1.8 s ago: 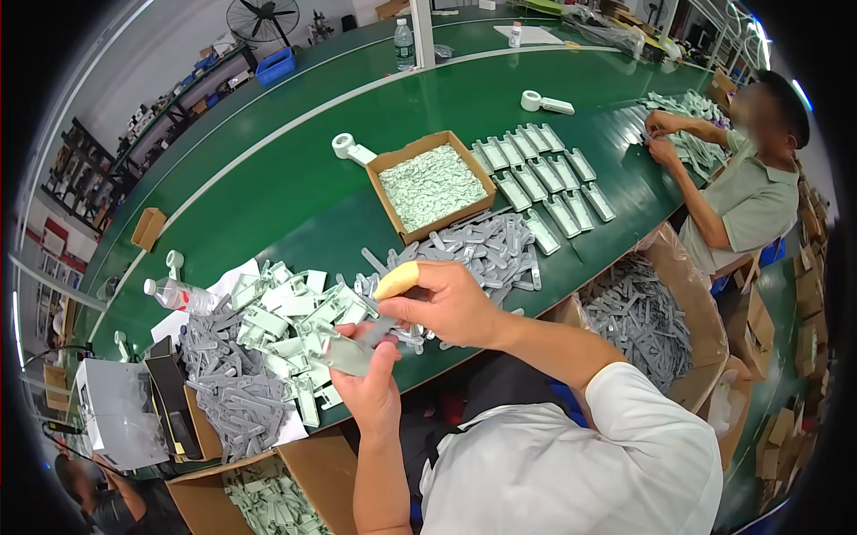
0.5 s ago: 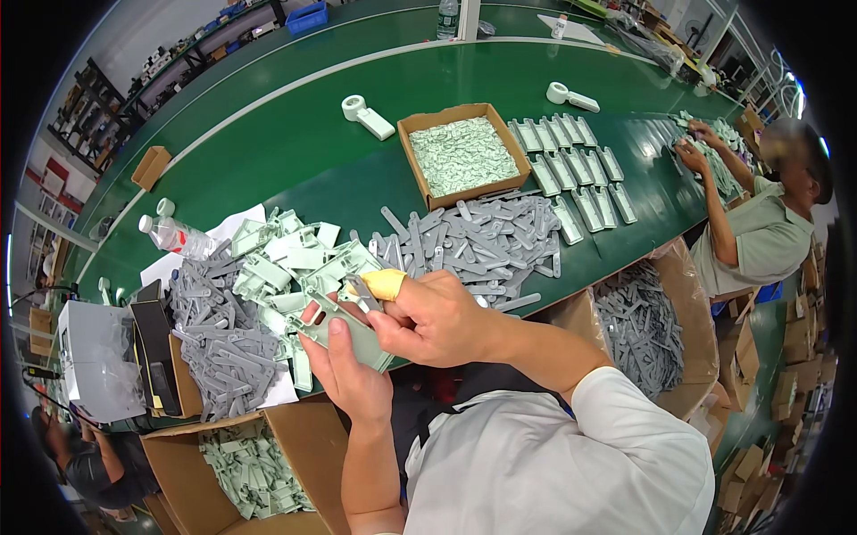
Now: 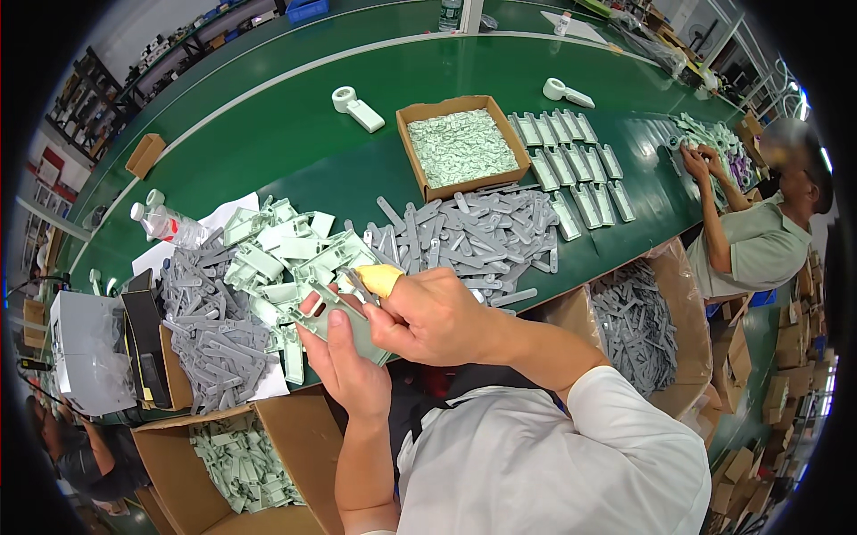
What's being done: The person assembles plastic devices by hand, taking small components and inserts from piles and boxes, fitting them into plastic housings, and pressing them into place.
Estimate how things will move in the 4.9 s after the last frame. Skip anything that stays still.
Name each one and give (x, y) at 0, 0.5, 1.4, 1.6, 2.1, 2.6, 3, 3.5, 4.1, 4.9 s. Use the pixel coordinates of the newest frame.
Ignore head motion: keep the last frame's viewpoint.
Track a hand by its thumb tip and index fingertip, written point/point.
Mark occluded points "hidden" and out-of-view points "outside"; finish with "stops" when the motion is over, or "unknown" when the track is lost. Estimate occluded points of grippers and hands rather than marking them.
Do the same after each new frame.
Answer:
pale green plastic housing: (345, 328) (353, 326) (315, 417) (312, 420) (256, 409) (290, 377) (314, 360) (318, 334) (328, 316) (345, 315)
gray plastic strip: hidden hidden hidden hidden (272, 377) (302, 361) (306, 356) (307, 333) (326, 319) (340, 322)
left hand: (327, 315)/(320, 287) (339, 317)/(327, 286) (299, 415)/(299, 398) (300, 412)/(297, 398) (261, 388)/(242, 381) (266, 378)/(274, 341) (280, 359)/(281, 323) (297, 342)/(294, 304) (346, 324)/(306, 294) (341, 314)/(315, 285)
right hand: (371, 313)/(367, 291) (363, 317)/(360, 283) (263, 377)/(256, 376) (265, 376)/(259, 373) (277, 389)/(254, 374) (301, 351)/(284, 333) (312, 354)/(298, 335) (327, 345)/(312, 318) (369, 349)/(351, 312) (405, 264)/(394, 244)

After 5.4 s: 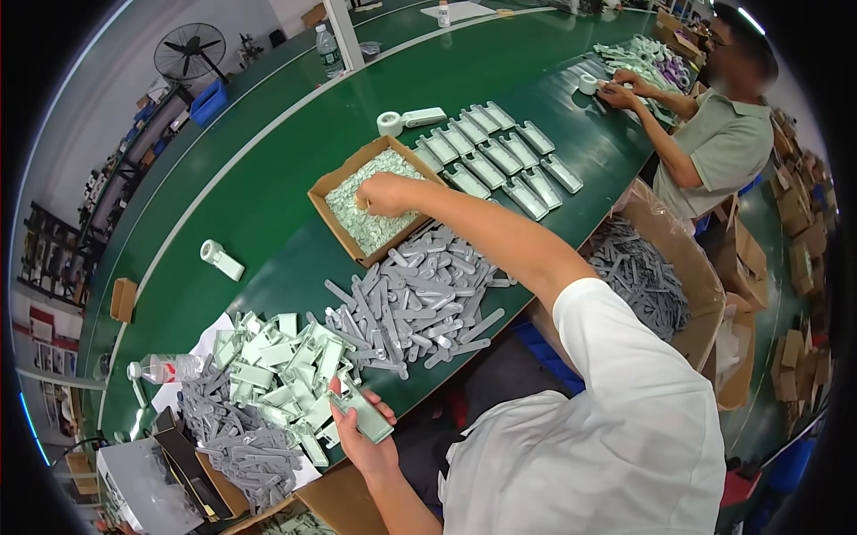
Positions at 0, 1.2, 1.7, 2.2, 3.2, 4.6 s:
pale green plastic housing: (363, 413) (344, 385) (362, 410) (364, 409) (358, 402) (555, 178)
left hand: (348, 409)/(335, 378) (335, 380)/(309, 361) (311, 411)/(319, 376) (312, 413)/(326, 377) (319, 409)/(328, 369) outside
right hand: (377, 211)/(373, 208) (361, 385)/(324, 376) (338, 406)/(325, 396) (347, 405)/(324, 395) (364, 408)/(340, 396) (591, 166)/(574, 128)

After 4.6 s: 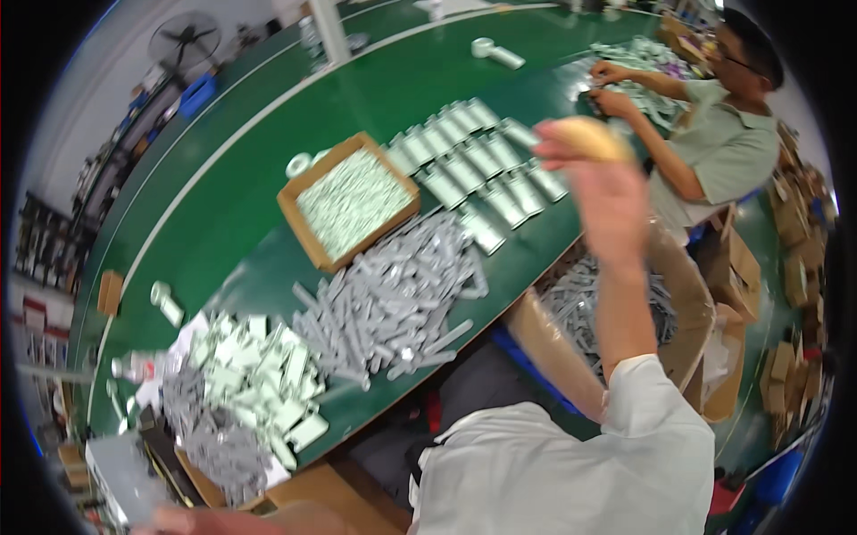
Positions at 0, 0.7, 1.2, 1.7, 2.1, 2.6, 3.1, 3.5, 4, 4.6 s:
gray plastic strip: hidden hidden hidden hidden hidden hidden hidden hidden (299, 356) (343, 370)
right hand: (572, 173)/(556, 127) (754, 333)/(755, 322) (422, 405)/(352, 355) (318, 388)/(257, 342) (365, 330)/(310, 278) (251, 332)/(217, 298) (301, 303)/(298, 295) (280, 332)/(277, 325) (292, 369)/(281, 360) (328, 383)/(318, 375)

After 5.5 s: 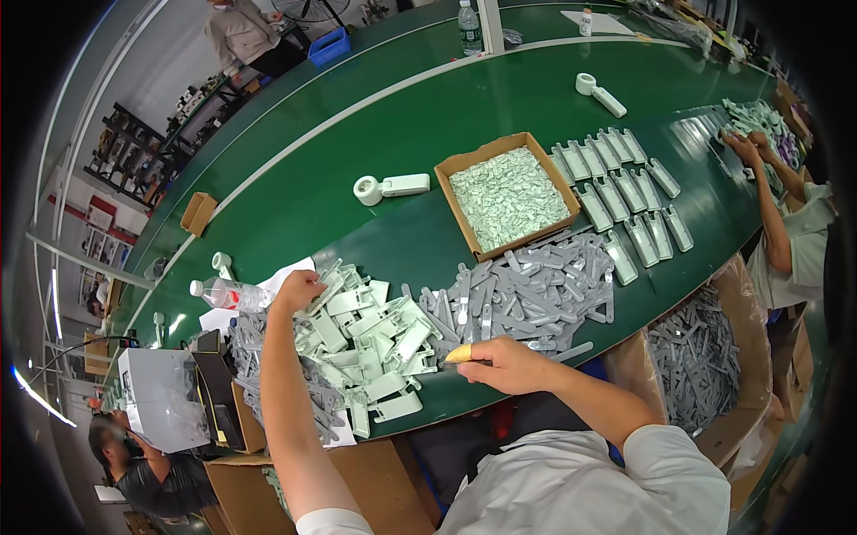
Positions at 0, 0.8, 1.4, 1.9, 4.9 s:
pale green plastic housing: (321, 290) (364, 368) (394, 410) (394, 429) (305, 437)
gray plastic strip: (479, 361) (453, 358) (405, 410) (395, 429) (304, 434)
left hand: (323, 288)/(316, 279) (362, 343)/(362, 347) (384, 391)/(389, 389) (385, 407)/(392, 403) (273, 426)/(287, 412)
right hand: (462, 369)/(451, 361) (437, 367)/(432, 359) (518, 364)/(519, 313) unknown

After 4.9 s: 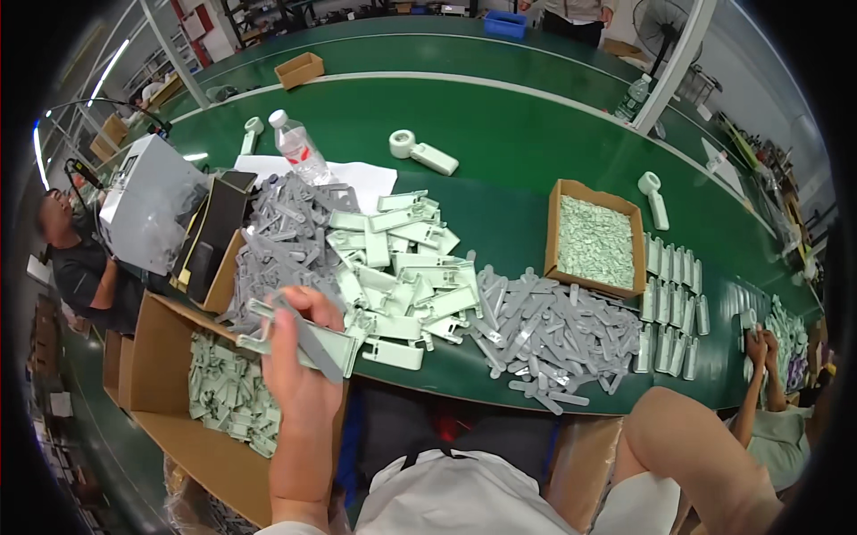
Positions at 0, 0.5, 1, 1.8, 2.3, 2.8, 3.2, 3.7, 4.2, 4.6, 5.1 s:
pale green plastic housing: (305, 344) (330, 345) (342, 331) (388, 350) (399, 361) (396, 359) (399, 366) (406, 366) (365, 364) (371, 393) (334, 398)
gray plastic strip: (307, 340) (332, 336) (352, 330) (412, 323) (419, 322) (410, 325) (408, 338) (410, 339) hidden hidden hidden
left hand: (276, 311)/(300, 305) (306, 313)/(323, 295) (322, 308)/(331, 285) (382, 315)/(390, 309) (384, 326)/(388, 311) (391, 327)/(392, 316) (373, 334)/(390, 335) (382, 335)/(400, 336) (340, 329)/(370, 331) (337, 360)/(381, 370) (313, 374)/(334, 367)

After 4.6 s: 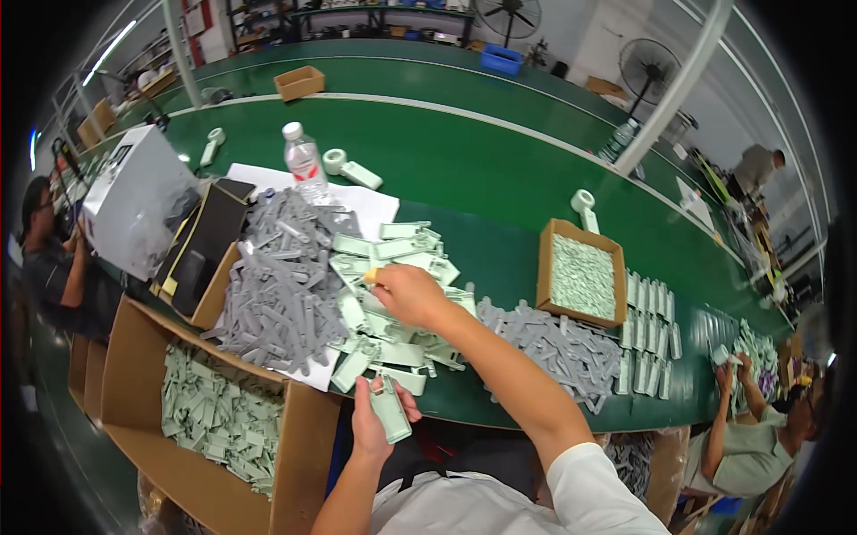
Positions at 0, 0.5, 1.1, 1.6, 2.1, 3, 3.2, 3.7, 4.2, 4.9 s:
pale green plastic housing: (390, 409) (350, 414) (338, 388) (418, 396) (447, 397) (449, 396) (445, 395) (431, 358) (435, 360) (450, 356)
gray plastic strip: hidden hidden (360, 368) (426, 389) (450, 384) (456, 387) (447, 387) (431, 365) (433, 367) (448, 361)
left hand: (356, 376)/(399, 387) (330, 388)/(350, 382) (353, 366)/(331, 351) (399, 377)/(404, 340) (436, 390)/(427, 340) (437, 390)/(427, 335) (436, 389)/(424, 336) (429, 363)/(397, 313) (442, 378)/(400, 317) (452, 365)/(417, 319)
right hand: (372, 291)/(376, 286) (333, 303)/(336, 291) (385, 387)/(377, 369) (432, 386)/(426, 359) (455, 392)/(456, 360) (460, 390)/(459, 361) (455, 393)/(453, 364) (456, 393)/(460, 362) (462, 402)/(468, 373) (471, 392)/(486, 366)

